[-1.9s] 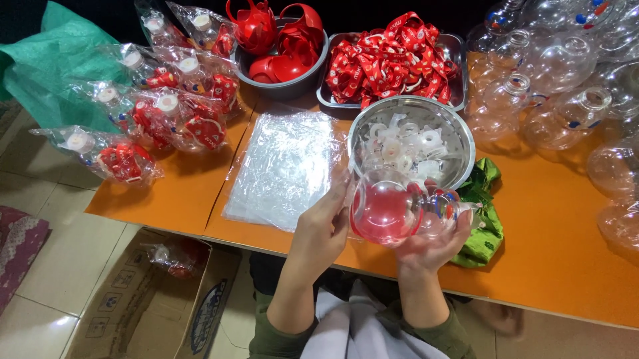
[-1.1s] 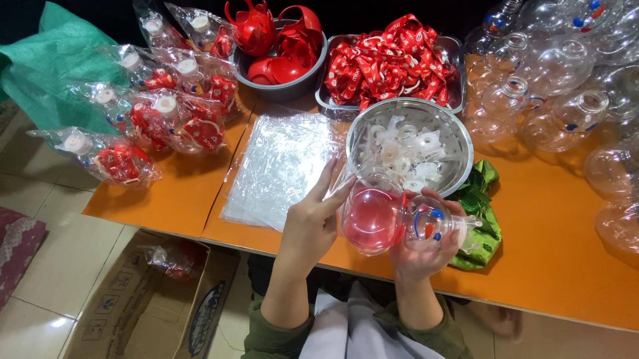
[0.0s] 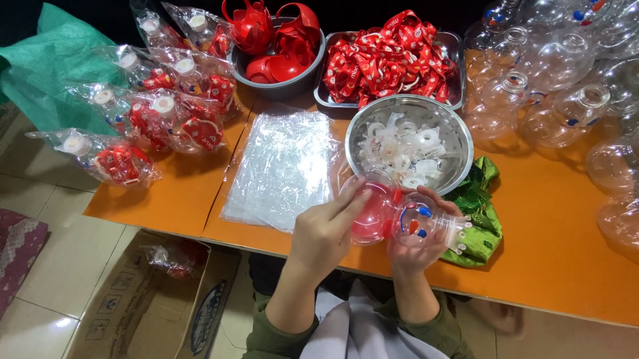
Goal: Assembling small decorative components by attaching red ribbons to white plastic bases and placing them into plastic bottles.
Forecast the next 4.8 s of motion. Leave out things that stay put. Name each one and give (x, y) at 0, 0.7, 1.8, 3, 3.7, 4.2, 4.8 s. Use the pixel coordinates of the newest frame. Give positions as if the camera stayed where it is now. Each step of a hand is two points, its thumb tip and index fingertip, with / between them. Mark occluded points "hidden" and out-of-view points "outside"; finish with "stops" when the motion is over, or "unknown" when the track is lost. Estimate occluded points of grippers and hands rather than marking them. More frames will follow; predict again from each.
clear snowman bottle with red cape: (399, 216) (400, 210) (403, 198) (341, 189) (331, 188) stops
clear plastic bag: (337, 189) (321, 205) (324, 188) (333, 191) stops
left hand: (346, 208)/(371, 193) (393, 233)/(413, 215) (333, 241)/(320, 220) (324, 186)/(323, 171) (312, 188)/(338, 181) (304, 185)/(337, 176) (312, 190)/(334, 186)
right hand: (441, 232)/(442, 205) (435, 235)/(436, 208) (454, 215)/(453, 191) (362, 216)/(384, 191) (345, 222)/(365, 199) (369, 197)/(369, 190) (383, 173)/(379, 181)

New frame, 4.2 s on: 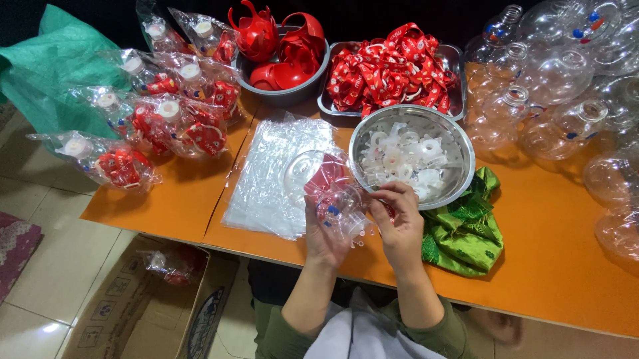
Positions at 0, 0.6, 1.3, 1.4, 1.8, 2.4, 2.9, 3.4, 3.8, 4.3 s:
clear snowman bottle with red cape: (327, 191) (329, 192) (332, 190) (333, 189) (344, 183) (354, 186) (350, 204) (339, 193) (328, 184) (321, 181)
clear plastic bag: (337, 201) (335, 199) (338, 194) (340, 196) (358, 205) (367, 209) (366, 217) (351, 199) (334, 186) (322, 183)
left hand: (305, 189)/(338, 181) (314, 194)/(334, 191) (319, 195)/(336, 189) (331, 188)/(335, 183) (373, 215)/(377, 210) (361, 286)/(373, 266) (302, 181)/(318, 157) (283, 188)/(298, 180) (291, 202)/(286, 188) (321, 214)/(294, 190)
right hand: (370, 202)/(371, 196) (384, 179)/(381, 186) (355, 229)/(366, 201) (356, 224)/(369, 200) (368, 221)/(380, 195) (382, 221)/(390, 194) (386, 229)/(392, 202) (366, 210)/(367, 179) (345, 187)/(330, 154) (330, 181)/(313, 156)

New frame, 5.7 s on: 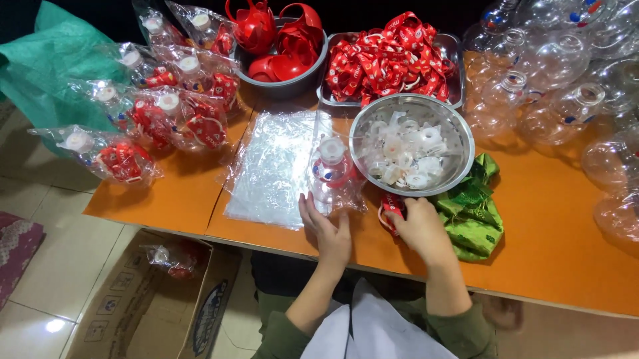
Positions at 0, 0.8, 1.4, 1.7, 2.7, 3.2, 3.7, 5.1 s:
clear plastic bag: (334, 172) (334, 172) (334, 172) (334, 172) (345, 181) stops
folded red lanyard with white loop: (391, 212) (379, 223) (368, 209) (406, 179) (389, 108) (390, 111) (383, 98) (371, 89)
left hand: (345, 212)/(310, 192) (375, 224)/(360, 201) (359, 208)/(346, 201) (339, 181)/(331, 168) (366, 150)/(359, 148) (368, 151)/(350, 146) (367, 153)/(361, 149) (364, 138)/(370, 118)
right hand: (384, 216)/(401, 209) (379, 235)/(382, 215) (378, 217)/(385, 198) (418, 186)/(432, 169) (400, 116)/(412, 98) (402, 121)/(414, 104) (394, 105)/(405, 87) (385, 96)/(394, 75)

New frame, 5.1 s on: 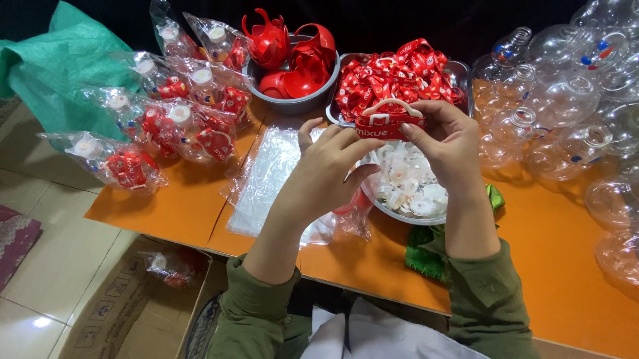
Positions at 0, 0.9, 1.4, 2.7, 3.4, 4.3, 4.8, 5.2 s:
folded red lanyard with white loop: (387, 121) (366, 180) (367, 188) (365, 211) (369, 209) (363, 210) (363, 210) (373, 212)
left hand: (376, 167)/(383, 147) (369, 172)/(372, 163) (368, 172)/(372, 169) (381, 193)/(370, 186) (375, 183)/(383, 178) (361, 176)/(356, 141) (330, 135)/(358, 118) (347, 155)/(347, 154)
right hand: (400, 126)/(409, 106) (374, 167)/(352, 160) (378, 176)/(358, 175) (378, 193)/(373, 187) (382, 194)/(379, 187) (390, 198)/(392, 191) (389, 201)/(394, 200) (405, 195)/(411, 198)

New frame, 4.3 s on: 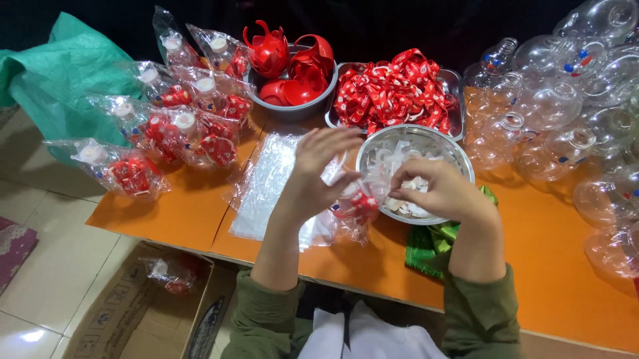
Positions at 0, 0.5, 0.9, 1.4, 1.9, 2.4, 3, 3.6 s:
folded red lanyard with white loop: (364, 206) (364, 206) (376, 210) (378, 210) (382, 206) (386, 206) (383, 215) (382, 214)
left hand: (365, 176)/(360, 142) (335, 137)/(360, 121) (350, 157)/(349, 156) (317, 178)/(319, 181) (332, 190)/(336, 174) (326, 187)/(333, 189) (333, 189)/(337, 195) (330, 192)/(332, 194)
right hand: (392, 198)/(394, 190) (391, 200)/(396, 198) (407, 194)/(412, 197) (407, 196)/(411, 198) (409, 185)/(394, 184) (408, 188)/(416, 197) (421, 193)/(402, 196) (416, 194)/(402, 196)

